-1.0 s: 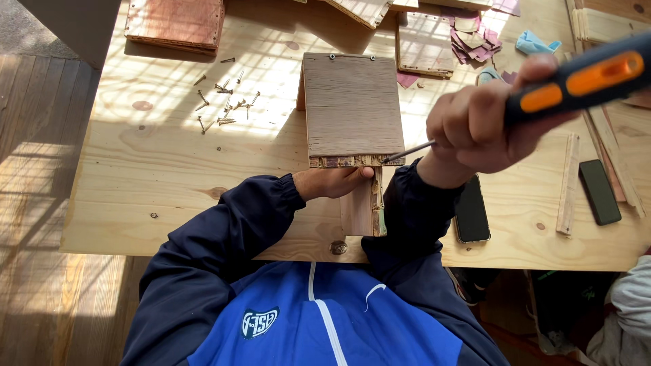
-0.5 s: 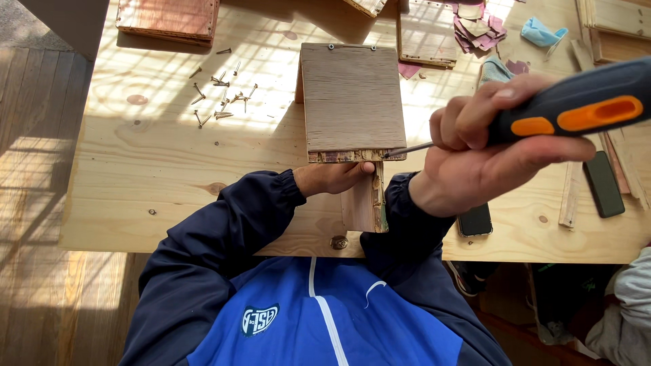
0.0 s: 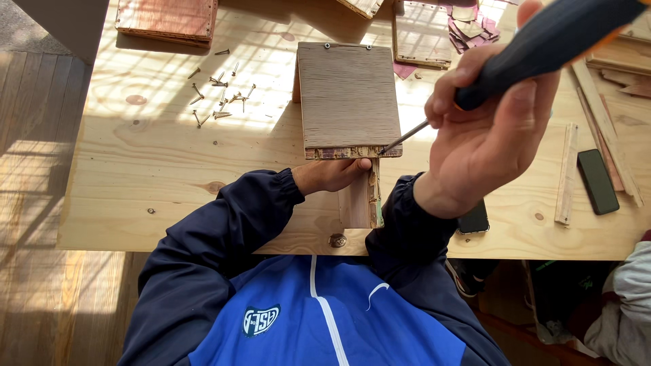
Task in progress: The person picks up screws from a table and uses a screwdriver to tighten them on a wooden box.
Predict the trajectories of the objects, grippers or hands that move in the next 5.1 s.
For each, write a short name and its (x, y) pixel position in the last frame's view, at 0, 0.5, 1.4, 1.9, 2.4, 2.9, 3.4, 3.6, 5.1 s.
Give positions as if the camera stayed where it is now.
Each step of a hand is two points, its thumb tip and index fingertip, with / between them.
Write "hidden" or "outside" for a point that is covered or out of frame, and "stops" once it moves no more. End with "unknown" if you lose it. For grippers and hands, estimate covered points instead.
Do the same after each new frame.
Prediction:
black and orange screwdriver: (514, 65) (564, 95) (540, 72) (531, 77) (565, 136) (550, 115) (536, 95) (554, 109) (530, 84)
right hand: (524, 84)/(529, 12) (626, 108)/(538, 116) (550, 91)/(534, 25) (562, 90)/(542, 22) (555, 143)/(524, 162) (633, 141)/(527, 126) (570, 119)/(511, 50) (566, 119)/(513, 125) (508, 115)/(522, 50)

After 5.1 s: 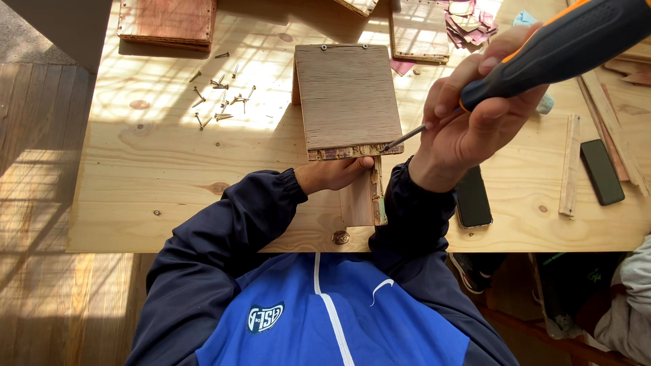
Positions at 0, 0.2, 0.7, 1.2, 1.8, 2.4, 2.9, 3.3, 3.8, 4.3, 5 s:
black and orange screwdriver: (519, 71) (507, 72) (508, 75) (513, 66) (513, 88) (517, 78) (520, 75) (523, 75) (523, 96) (561, 121) (387, 145)
right hand: (499, 103)/(510, 39) (479, 104)/(498, 57) (485, 106)/(504, 44) (511, 98)/(526, 30) (486, 121)/(501, 77) (517, 107)/(526, 55) (533, 103)/(556, 39) (533, 92)/(558, 33) (546, 115)/(575, 52) (529, 115)/(521, 97) (389, 155)/(390, 145)

